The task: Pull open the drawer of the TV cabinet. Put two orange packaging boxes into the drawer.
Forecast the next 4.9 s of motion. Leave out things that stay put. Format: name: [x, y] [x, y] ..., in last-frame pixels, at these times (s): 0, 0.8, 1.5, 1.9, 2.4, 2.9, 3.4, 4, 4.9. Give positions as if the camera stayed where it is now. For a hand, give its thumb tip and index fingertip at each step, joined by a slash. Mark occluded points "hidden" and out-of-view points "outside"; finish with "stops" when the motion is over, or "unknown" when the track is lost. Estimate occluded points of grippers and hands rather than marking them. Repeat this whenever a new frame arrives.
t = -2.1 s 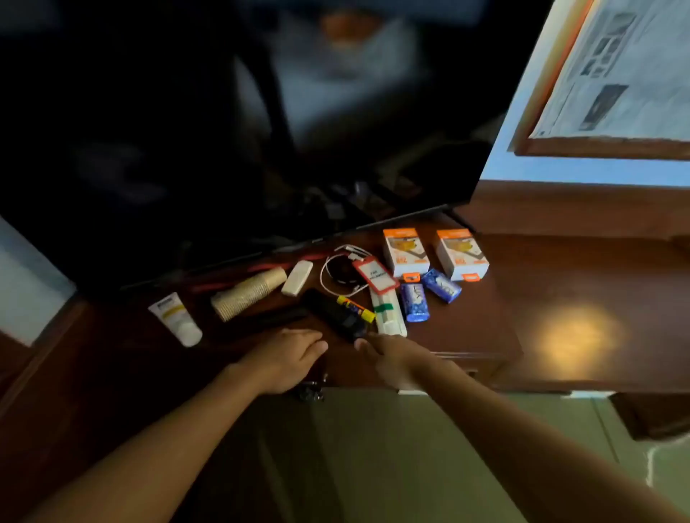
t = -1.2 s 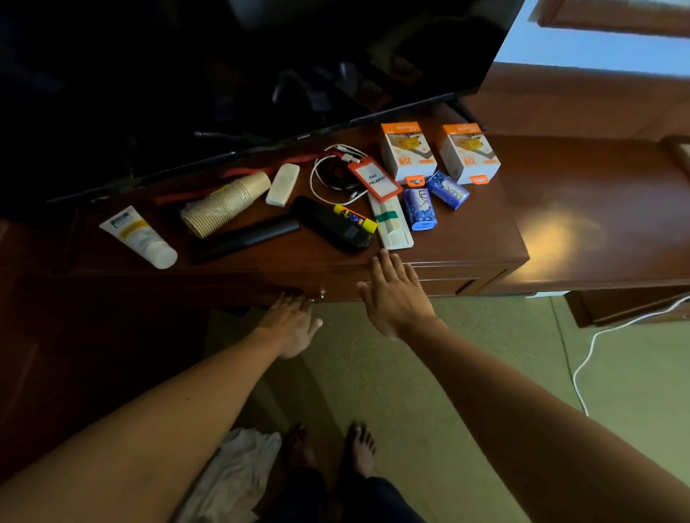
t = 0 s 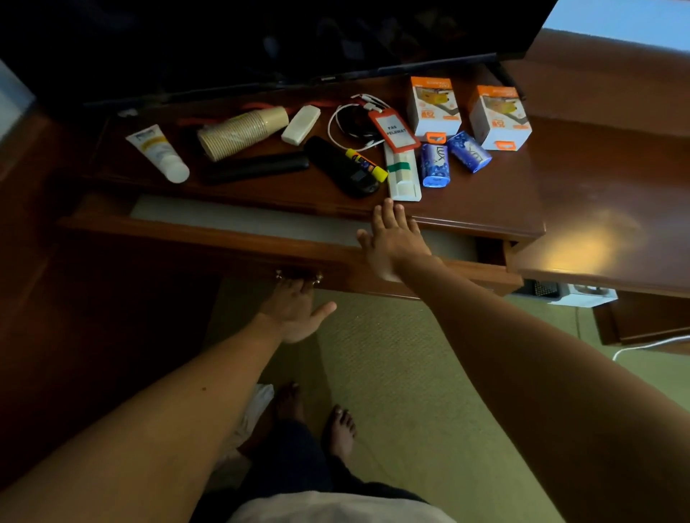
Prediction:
wooden drawer with white lining: [291, 239] [282, 270] [276, 284] [274, 288] stops
orange and white charger box: [434, 108] [434, 108] [434, 108] [434, 108] [434, 108] [434, 108] [434, 108] [439, 114] [450, 89]
left hand: [334, 303]/[310, 280] [324, 375]/[301, 343] [317, 411]/[294, 372] [314, 420]/[293, 383] [337, 402]/[310, 402] [359, 241]/[360, 214] [406, 164]/[411, 136] [427, 112]/[469, 85] [454, 97]/[449, 49]
right hand: [362, 229]/[380, 204] [359, 231]/[379, 205] [360, 230]/[378, 205] [360, 231]/[378, 205] [360, 260]/[366, 241] [388, 228]/[381, 212] [444, 178]/[448, 162] [487, 107]/[516, 92] [503, 100]/[516, 81]

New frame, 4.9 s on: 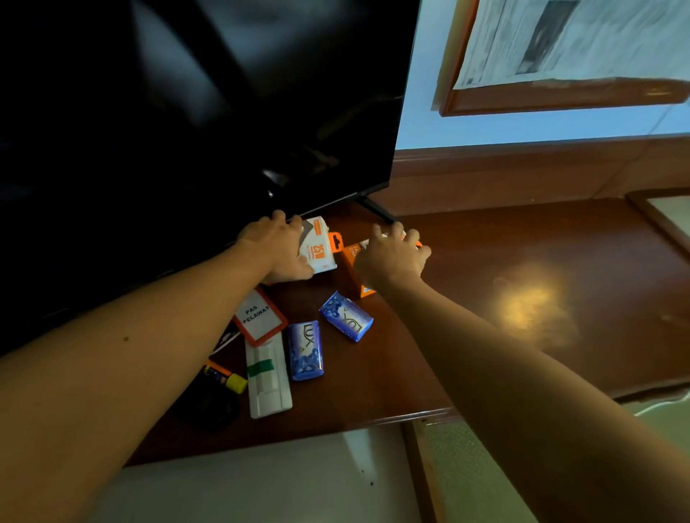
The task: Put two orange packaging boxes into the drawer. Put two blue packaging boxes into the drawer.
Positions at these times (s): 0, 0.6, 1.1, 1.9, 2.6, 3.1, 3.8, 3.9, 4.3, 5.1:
orange and white charger box: [313, 246] [302, 231] [293, 284] outside outside outside outside outside outside outside
orange and white charger box: [372, 262] [363, 249] [366, 280] outside outside outside outside outside outside outside
blue Lux soap pack: [305, 349] [305, 349] [305, 349] [305, 349] [305, 349] [305, 349] [305, 349] [305, 349] [305, 349] [319, 356]
left hand: [310, 266]/[295, 215] [316, 241]/[265, 206] [315, 290]/[252, 267] outside outside/[280, 513] outside/[306, 517] outside/[329, 521] outside/[331, 521] outside/[319, 499] [329, 343]/[301, 322]
right hand: [366, 255]/[377, 228] [331, 262]/[375, 229] [337, 308]/[388, 259] outside/[404, 518] outside/[384, 511] outside/[377, 513] outside/[377, 512] outside/[377, 515] [367, 519]/[370, 481] [337, 331]/[345, 297]

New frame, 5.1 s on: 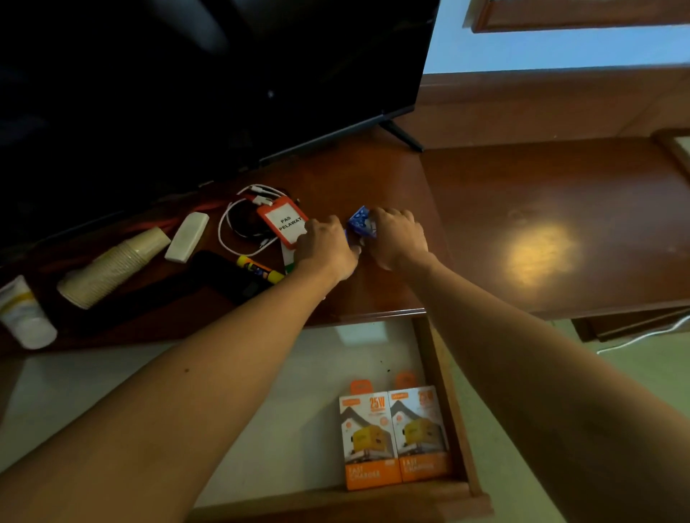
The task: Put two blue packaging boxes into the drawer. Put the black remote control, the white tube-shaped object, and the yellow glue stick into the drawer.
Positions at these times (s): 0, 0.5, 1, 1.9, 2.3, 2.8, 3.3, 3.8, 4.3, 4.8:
blue Lux soap pack: [349, 257] [358, 257] [319, 381] [336, 447] [336, 452] stops
blue Lux soap pack: [367, 223] [398, 257] [359, 366] [334, 388] [306, 390] [318, 404] [313, 421] [311, 411] stops
black rounded remote control: [232, 278] [232, 278] [232, 278] [232, 278] [232, 278] [232, 278] [232, 278] [242, 283] [244, 286] [249, 282]
white toiletry packet with green band: [288, 257] [288, 257] [288, 257] [288, 257] [288, 257] [288, 257] [288, 257] [296, 271] [299, 269] [315, 275]
left hand: [358, 245]/[332, 228] [365, 276]/[347, 246] [325, 409]/[314, 369] [319, 444]/[330, 441] [280, 437]/[290, 415] [270, 440]/[277, 413] [268, 411]/[279, 389] [227, 309]/[236, 266] [222, 299]/[240, 258] [227, 295]/[239, 261]
right hand: [364, 238]/[371, 210] [395, 274]/[411, 244] [351, 386]/[371, 341] [321, 400]/[337, 362] [296, 405]/[309, 369] [304, 417]/[323, 390] [296, 380]/[307, 379] [280, 276]/[308, 245] [277, 265]/[307, 236] [290, 277]/[319, 248]

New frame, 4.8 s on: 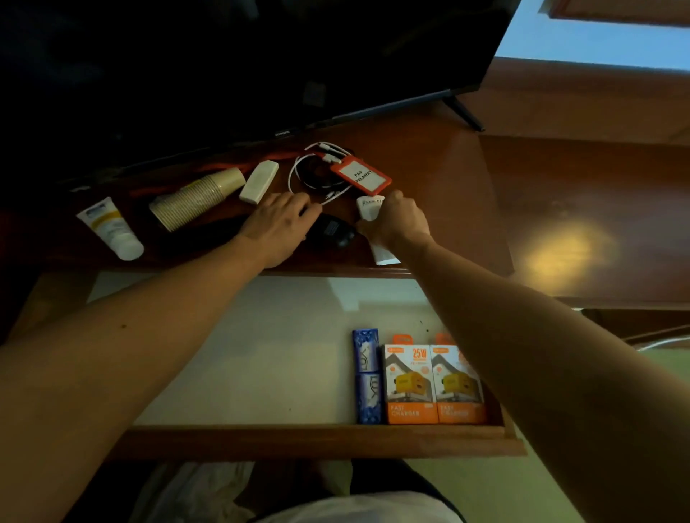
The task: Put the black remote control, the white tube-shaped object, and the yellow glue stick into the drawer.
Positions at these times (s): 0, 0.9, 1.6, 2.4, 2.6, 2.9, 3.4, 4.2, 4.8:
black rounded remote control: [318, 226] [289, 332] [300, 369] [310, 376] stops
white toiletry packet with green band: [377, 229] [347, 370] [335, 382] [337, 386] [335, 386] [335, 386] [334, 386] [332, 380] [332, 380]
yellow glue stick: [328, 219] [328, 219] [328, 219] [328, 219] [286, 332] [287, 330] [287, 366] [289, 397] [288, 400]
left hand: [298, 235]/[313, 205] [298, 345]/[276, 330] [316, 375]/[293, 346] [316, 384]/[304, 367] [294, 352]/[286, 355] [283, 336]/[278, 319] [288, 379]/[288, 339] [296, 395]/[287, 361] [232, 285]/[231, 275]
right hand: [357, 225]/[385, 204] [324, 366]/[355, 333] [325, 372]/[344, 340] [328, 376]/[346, 337] [329, 372]/[343, 343] [332, 376]/[345, 346] [332, 378]/[346, 345] [331, 381]/[342, 348] [252, 287]/[259, 267]

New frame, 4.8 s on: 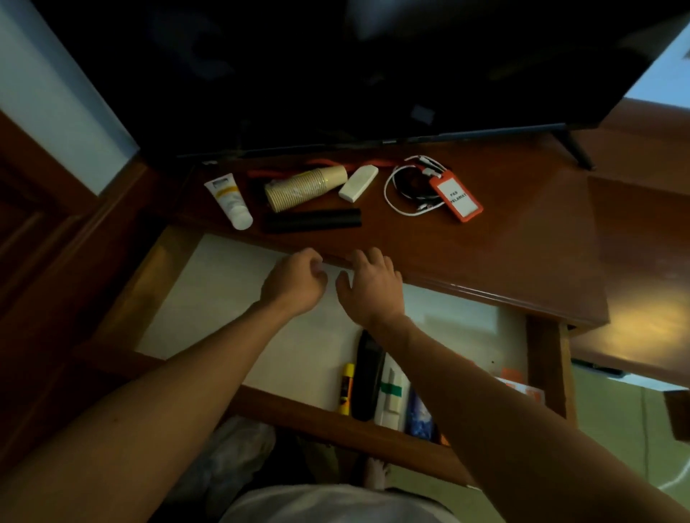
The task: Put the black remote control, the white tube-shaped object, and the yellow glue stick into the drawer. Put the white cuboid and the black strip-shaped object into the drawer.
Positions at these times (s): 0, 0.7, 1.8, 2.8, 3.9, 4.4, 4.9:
small white cuboid: [358, 183] [358, 183] [374, 180] [311, 327] [314, 361] [312, 375] [312, 374]
long black strip-shaped object: [313, 220] [306, 225] [378, 257] [336, 352] [333, 358] stops
left hand: [323, 269]/[322, 260] [310, 171]/[318, 161] [373, 192]/[368, 176] [313, 338]/[313, 300] [313, 349]/[324, 333] [311, 362]/[321, 354] [312, 350]/[324, 335]
right hand: [341, 275]/[348, 259] [316, 235]/[322, 211] [365, 263]/[388, 267] [330, 346]/[359, 299] [332, 338]/[347, 312] [335, 341]/[350, 313] [335, 343]/[349, 307]

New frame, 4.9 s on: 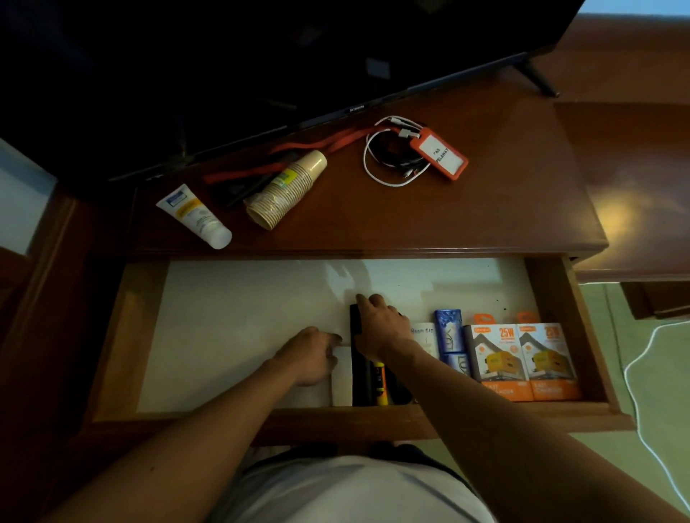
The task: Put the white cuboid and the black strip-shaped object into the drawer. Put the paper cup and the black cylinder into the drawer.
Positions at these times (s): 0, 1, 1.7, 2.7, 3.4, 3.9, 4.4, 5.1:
stack of paper cups: [287, 190] [279, 186] [292, 194] [327, 240] [318, 334] [315, 358] stops
black cylinder: [248, 191] [260, 179] [263, 182] [290, 216] [293, 314] [288, 353] [291, 357] [292, 361]
left hand: [336, 353]/[341, 332] [239, 198]/[243, 181] [251, 199]/[242, 178] [306, 226]/[284, 216] [303, 328]/[283, 309] [302, 360]/[278, 344] [300, 340]/[284, 311] [297, 338]/[292, 316]
right hand: [356, 338]/[359, 297] [280, 180]/[307, 183] [288, 183]/[322, 180] [322, 221]/[344, 232] [308, 325]/[330, 320] [302, 354]/[329, 316] [307, 325]/[323, 300] [309, 327]/[321, 325]

